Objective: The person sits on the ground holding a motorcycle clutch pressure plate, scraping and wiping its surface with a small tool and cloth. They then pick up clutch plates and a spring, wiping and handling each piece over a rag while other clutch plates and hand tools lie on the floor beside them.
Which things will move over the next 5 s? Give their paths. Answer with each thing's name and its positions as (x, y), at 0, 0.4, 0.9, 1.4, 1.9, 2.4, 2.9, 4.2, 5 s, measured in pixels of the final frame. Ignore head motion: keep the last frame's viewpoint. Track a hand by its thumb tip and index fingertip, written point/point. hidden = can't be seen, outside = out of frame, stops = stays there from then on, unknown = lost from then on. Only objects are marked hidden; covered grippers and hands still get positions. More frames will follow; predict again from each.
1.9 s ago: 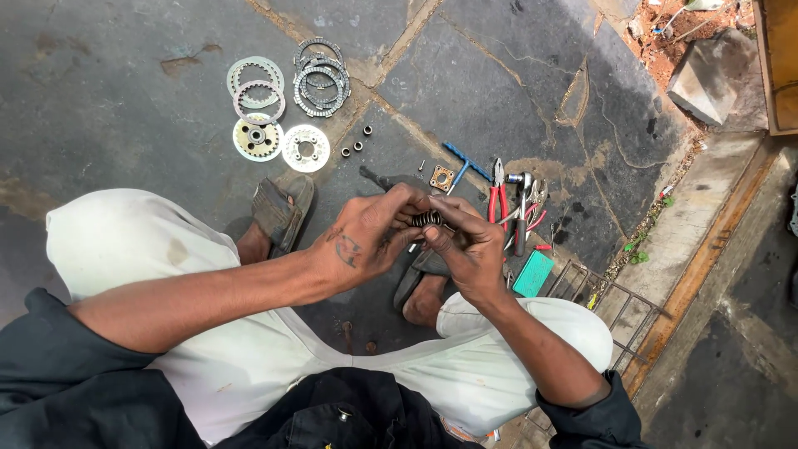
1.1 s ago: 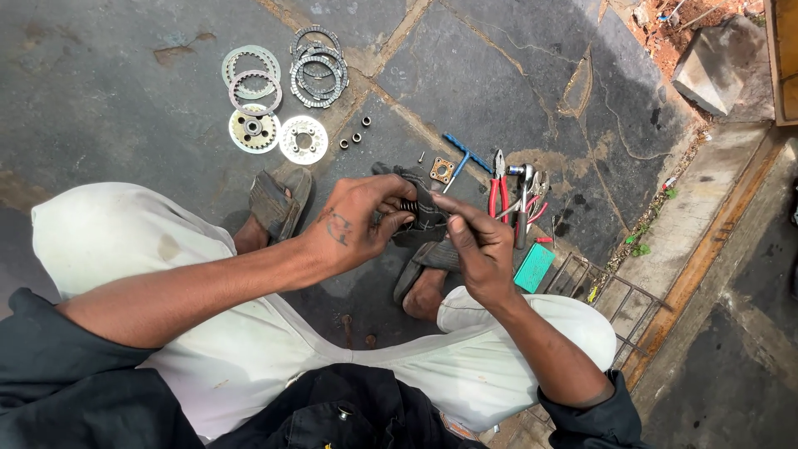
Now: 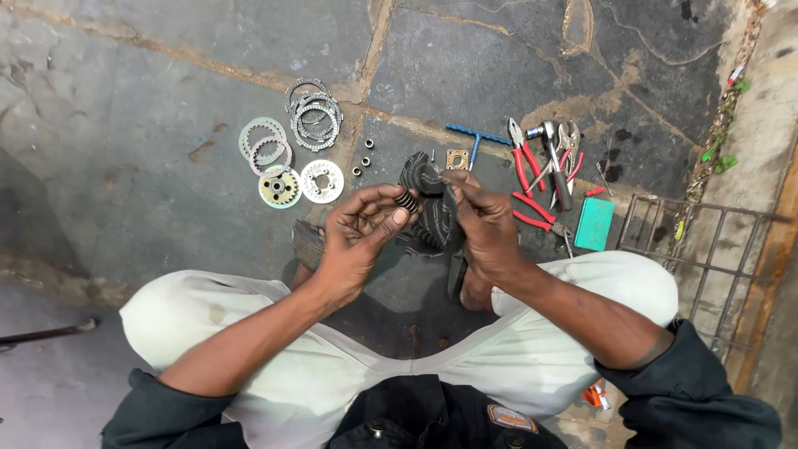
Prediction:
dark striped rag: (430, 210) (413, 175) (428, 246) (406, 183) (428, 213) (397, 186) (424, 233) (425, 212) (414, 250)
clutch coil spring: (408, 201) (411, 198) (428, 206) (432, 219) (426, 212) (419, 221) (423, 216) (423, 208) (406, 213)
left hand: (402, 219)/(403, 192) (399, 204)/(412, 193) (427, 224)/(428, 206) (432, 237)/(439, 197) (412, 224)/(419, 196) (409, 233)/(411, 196) (417, 234)/(419, 212) (420, 233)/(416, 219) (399, 213)/(394, 221)
right hand: (456, 192)/(440, 182) (420, 216)/(420, 177) (439, 197)/(439, 202) (444, 225)/(442, 215) (437, 226)/(429, 190) (432, 234)/(428, 202) (435, 228)/(430, 210) (439, 204)/(431, 214) (416, 233)/(424, 210)

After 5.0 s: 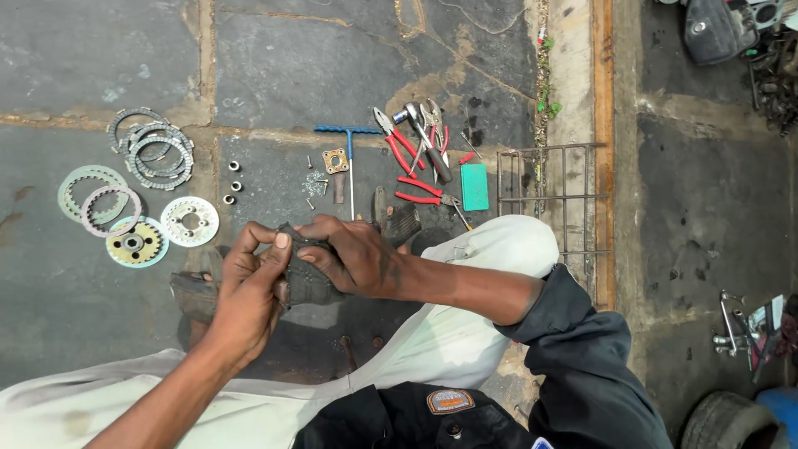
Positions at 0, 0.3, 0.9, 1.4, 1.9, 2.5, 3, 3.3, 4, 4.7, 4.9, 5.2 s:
dark striped rag: (307, 274) (321, 259) (289, 243) (316, 269) (309, 250) (305, 242) (313, 284) (287, 229) (279, 254) (305, 287) (320, 269) (316, 264)
clutch coil spring: (288, 239) (316, 238) (300, 234) (303, 224) (267, 219) (270, 223) (289, 233) (284, 213) (270, 225) (296, 232) (298, 234) (297, 225)
left hand: (283, 241)/(281, 251) (309, 262)/(309, 251) (307, 255)/(276, 206) (299, 259)/(298, 232) (255, 242)/(259, 222) (273, 247)/(269, 230) (292, 242)/(296, 230) (271, 228)/(278, 221) (266, 224)/(277, 218) (298, 257)/(294, 236) (297, 263)/(297, 245) (294, 250)/(292, 236)
right hand: (302, 257)/(304, 231) (319, 223)/(320, 231) (319, 249)/(310, 220) (327, 242)/(321, 235) (332, 203)/(322, 209) (328, 222)/(326, 199) (307, 240)/(298, 220) (300, 240)/(287, 229) (298, 235)/(280, 223) (313, 232)/(304, 212) (321, 228)/(315, 213) (326, 224)/(312, 209)

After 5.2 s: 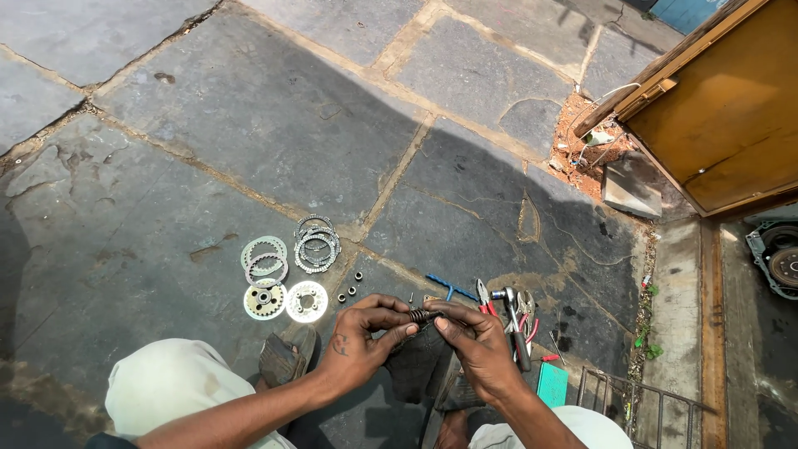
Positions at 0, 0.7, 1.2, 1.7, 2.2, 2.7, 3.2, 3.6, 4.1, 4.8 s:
dark striped rag: (418, 355) (413, 340) (378, 346) (383, 359) (400, 343) (415, 347) (434, 348) (403, 311) (379, 355) (374, 364)
clutch coil spring: (421, 316) (416, 297) (390, 288) (334, 278) (330, 286) (331, 294) stops
small steel bolt: hidden hidden hidden (381, 334) (381, 334) (384, 323) (389, 278) (398, 323) (401, 336) (387, 351)
left hand: (412, 332)/(413, 323) (406, 309)/(413, 302) (381, 297)/(386, 291) (334, 278)/(335, 278) (332, 287)/(327, 283) (387, 318)/(387, 314) (392, 279)/(393, 274) (386, 322)/(394, 313) (382, 330)/(394, 326) (375, 345)/(383, 343)
right hand: (439, 326)/(432, 313) (439, 321)/(442, 310) (390, 379)/(387, 370) (398, 419)/(378, 401) (394, 412)/(392, 403) (408, 419)/(406, 407) (400, 386)/(391, 372) (428, 308)/(428, 304) (405, 338)/(403, 322) (387, 346)/(389, 336)

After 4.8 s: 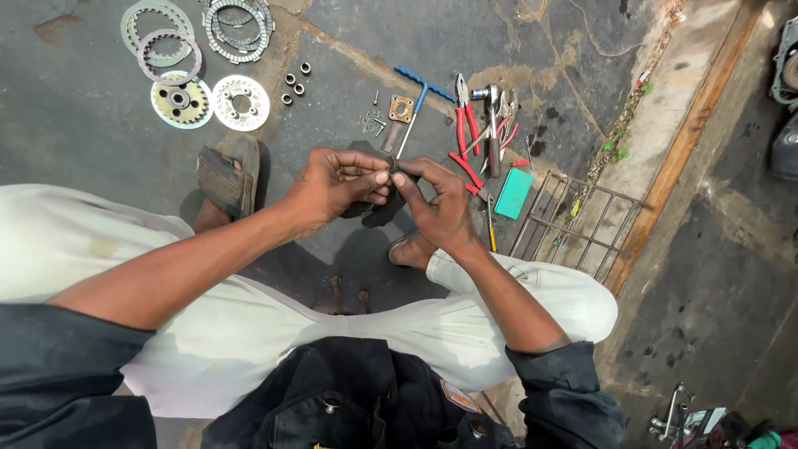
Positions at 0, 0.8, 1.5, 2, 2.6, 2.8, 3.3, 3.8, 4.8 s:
dark striped rag: (380, 200) (407, 160) (399, 173) (382, 202) (394, 171) (391, 173) (402, 176) (390, 175) (412, 150)
small steel bolt: (390, 176) (397, 166) (403, 176) (312, 51) (309, 30) (307, 24) (321, 57) stops
small steel bolt: (379, 130) (379, 130) (379, 130) (379, 130) (379, 130) (379, 130) (379, 130) (391, 108) (399, 191)
left hand: (382, 178)/(388, 170) (389, 170)/(387, 166) (398, 185)/(401, 177) (305, 53)/(310, 43) (320, 57)/(319, 60) (323, 56)/(322, 57) (391, 83)/(384, 80) (388, 92)/(392, 89) (390, 192)/(396, 187)
right hand: (397, 179)/(398, 164) (412, 176)/(411, 159) (416, 170)/(411, 165) (368, 198)/(365, 192) (363, 218)/(362, 211) (364, 221)/(363, 212) (370, 225)/(368, 214) (399, 174)/(399, 170) (414, 184)/(409, 180)

